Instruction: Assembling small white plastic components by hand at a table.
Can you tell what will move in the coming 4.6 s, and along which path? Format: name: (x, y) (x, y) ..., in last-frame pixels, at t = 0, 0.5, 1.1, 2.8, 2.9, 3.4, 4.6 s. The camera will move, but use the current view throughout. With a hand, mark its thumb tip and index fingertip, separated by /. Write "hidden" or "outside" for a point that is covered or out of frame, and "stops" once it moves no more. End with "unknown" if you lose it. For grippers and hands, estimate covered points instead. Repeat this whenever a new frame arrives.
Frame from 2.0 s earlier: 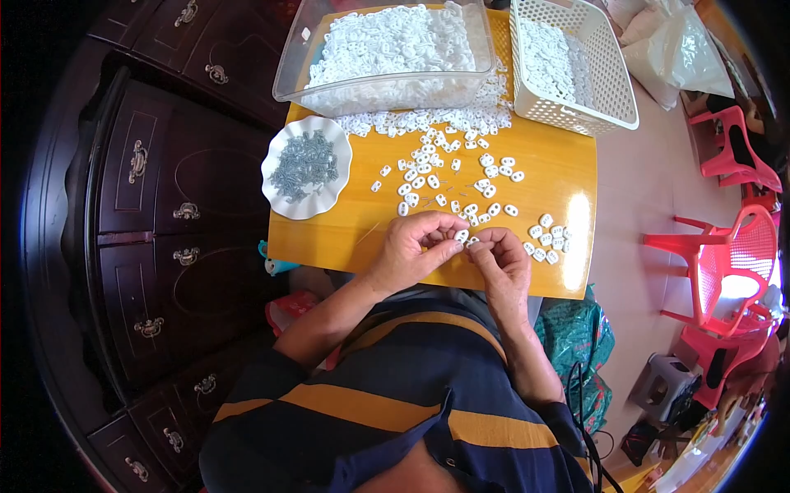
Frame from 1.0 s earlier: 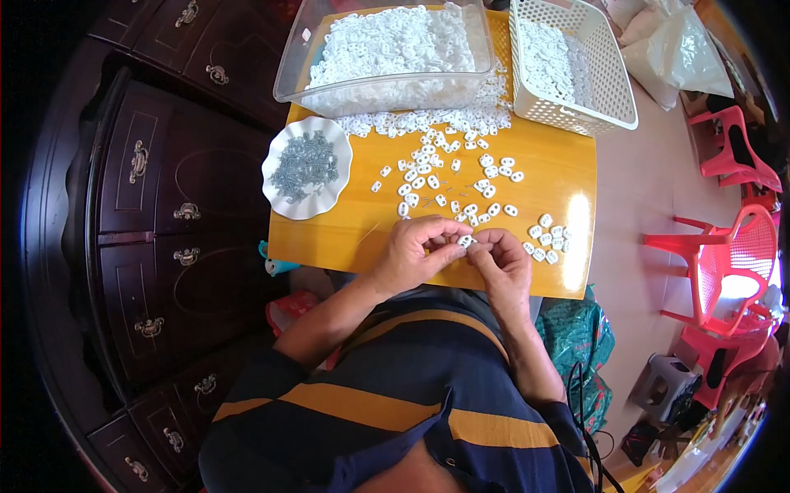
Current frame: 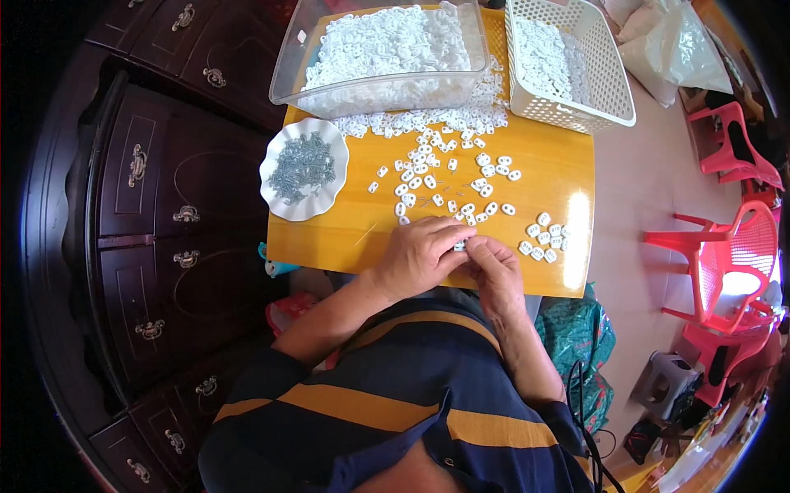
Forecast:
small white plastic insert: (458, 216) (458, 216) (458, 216) (458, 216) (458, 216) hidden (447, 243)
left hand: (466, 253)/(472, 230) (471, 255)/(477, 232) (470, 251)/(474, 231) (418, 201)/(411, 201) (417, 200)/(410, 201) (407, 220)/(405, 215) (434, 238)/(437, 232)
right hand: (473, 244)/(463, 242) (477, 245)/(467, 247) (478, 246)/(467, 245) (486, 228)/(489, 224) (479, 226)/(481, 221) (459, 227)/(462, 225) (452, 242)/(447, 241)

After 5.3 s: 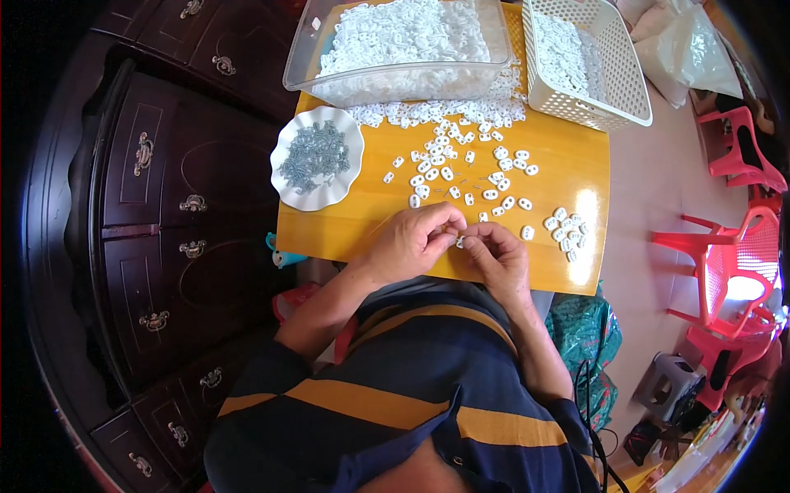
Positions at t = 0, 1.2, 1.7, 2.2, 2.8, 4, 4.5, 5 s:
white oval two-hole plastic shell: hidden (448, 219) (449, 213) (465, 231) (469, 237) (473, 239) (475, 241) (492, 247)
left hand: (452, 235)/(457, 225) (443, 221)/(452, 210) (449, 220)/(452, 210) (459, 243)/(469, 226) (465, 246)/(475, 231) (477, 249)/(481, 225) (475, 251)/(480, 229) (464, 246)/(464, 223)
right hand: (467, 241)/(465, 236) (483, 238)/(485, 235) (482, 239)/(485, 235) (478, 240)/(482, 236) (479, 240)/(483, 235) (489, 230)/(475, 237) (485, 236)/(471, 244) (503, 241)/(496, 251)

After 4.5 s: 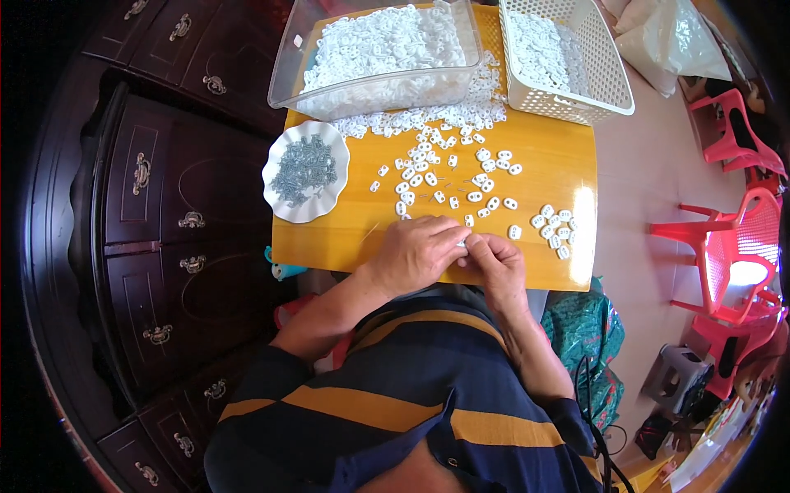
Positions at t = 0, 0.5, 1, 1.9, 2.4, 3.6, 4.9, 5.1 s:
white oval two-hole plastic shell: (462, 244) (480, 249) (536, 243) stops
small white plastic insert: (469, 221) (469, 221) (469, 221) (469, 219) hidden (443, 239) (458, 230) (456, 233)
left hand: (463, 254)/(466, 232) (451, 250)/(450, 226) (430, 207)/(424, 204) (414, 215)/(412, 212) (401, 208)/(402, 205) (431, 234)/(436, 221) (404, 229)/(409, 214) (409, 227)/(411, 214)
right hand: (472, 238)/(459, 247) (490, 242)/(485, 253) (544, 237)/(550, 247) (470, 225)/(473, 217) (467, 225)/(477, 223) (447, 240)/(447, 233) (463, 232)/(464, 226) (461, 235)/(462, 228)

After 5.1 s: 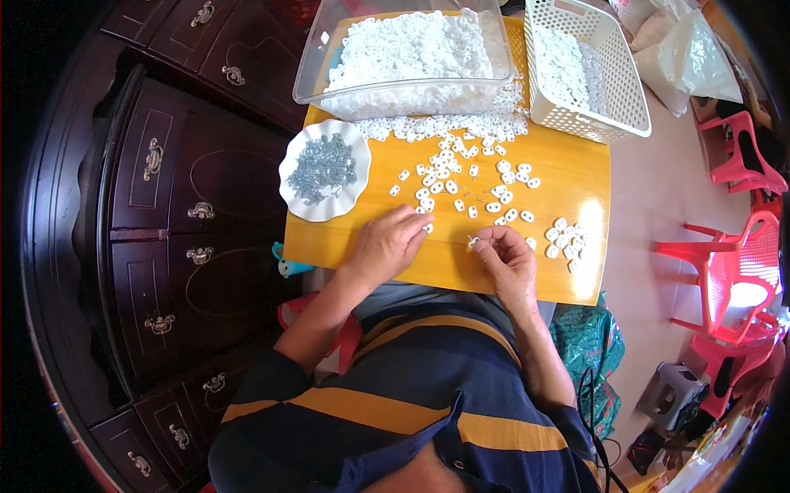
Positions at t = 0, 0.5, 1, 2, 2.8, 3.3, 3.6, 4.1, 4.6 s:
white oval two-hole plastic shell: (428, 228) (434, 231) (448, 237) (457, 249) (467, 243) (466, 250) (465, 250) (465, 253) (505, 251)
small white plastic insert: (473, 242) (467, 246) (460, 252) (462, 252) hidden hidden hidden hidden hidden
left hand: (426, 233)/(429, 220) (432, 237)/(430, 230) (444, 244)/(452, 230) (452, 257)/(463, 241) (469, 258)/(471, 229) (468, 261)/(471, 234) (469, 262)/(469, 236) (471, 262)/(474, 243) (476, 256)/(481, 234)
right hand: (477, 244)/(478, 238) (472, 246)/(473, 240) (464, 252)/(463, 247) (465, 251)/(465, 247) (474, 241)/(467, 244) (475, 243)/(464, 254) (475, 242)/(466, 254) (476, 249)/(469, 260) (514, 250)/(508, 257)

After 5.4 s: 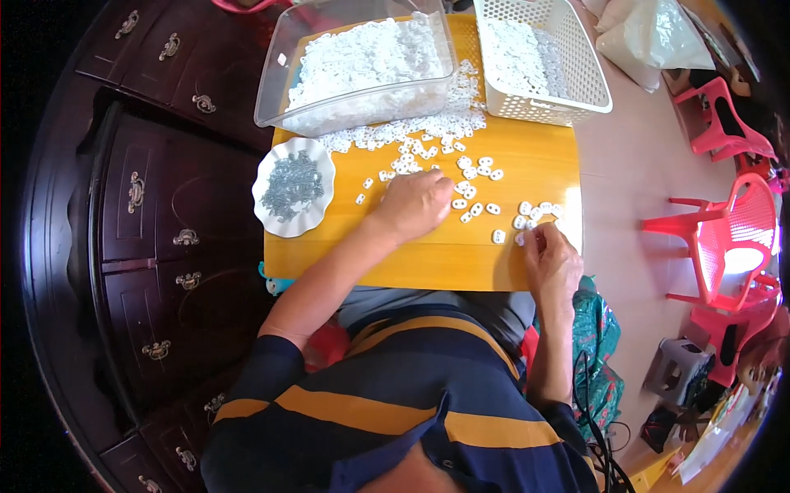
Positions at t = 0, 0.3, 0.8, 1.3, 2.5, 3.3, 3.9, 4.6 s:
small white plastic insert: (465, 217) (465, 217) hidden hidden (457, 233) (447, 238) stops
left hand: (448, 196)/(441, 195) (436, 205)/(429, 202) (419, 237)/(419, 234) (425, 245)/(430, 239) (430, 231)/(433, 229) (439, 236)/(446, 231) stops
right hand: (530, 233)/(537, 239) (487, 225)/(491, 224) (465, 227)/(470, 223) (460, 229)/(472, 232) (458, 234)/(457, 231) (451, 239)/(452, 235) stops

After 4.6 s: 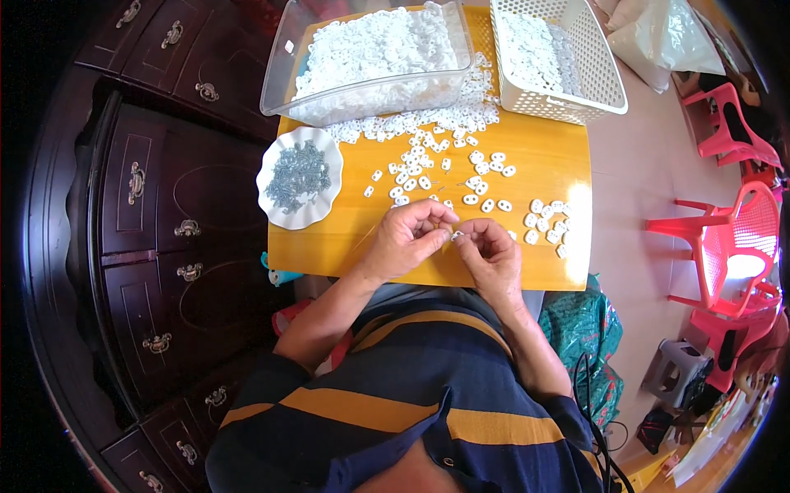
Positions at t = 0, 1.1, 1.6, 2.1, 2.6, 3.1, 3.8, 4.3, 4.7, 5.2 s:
white oval two-hole plastic shell: hidden hidden hidden (399, 213) (409, 217) (419, 223) (439, 229) (446, 232) hidden hidden
left hand: (446, 235)/(453, 223) (449, 234)/(453, 228) (405, 220)/(407, 208) (399, 219)/(401, 208) (398, 220)/(396, 215) (415, 224)/(412, 222) (438, 232)/(443, 223) (444, 238)/(447, 226) (450, 240)/(451, 238) (449, 236)/(450, 242)
right hand: (458, 238)/(460, 232) (457, 240)/(460, 237) (465, 240)/(467, 233) (464, 238)/(465, 233) (465, 238)/(465, 234) (476, 232)/(476, 226) (473, 233)/(477, 227) (472, 235)/(479, 230) (459, 246)/(468, 242) (458, 245)/(463, 240)

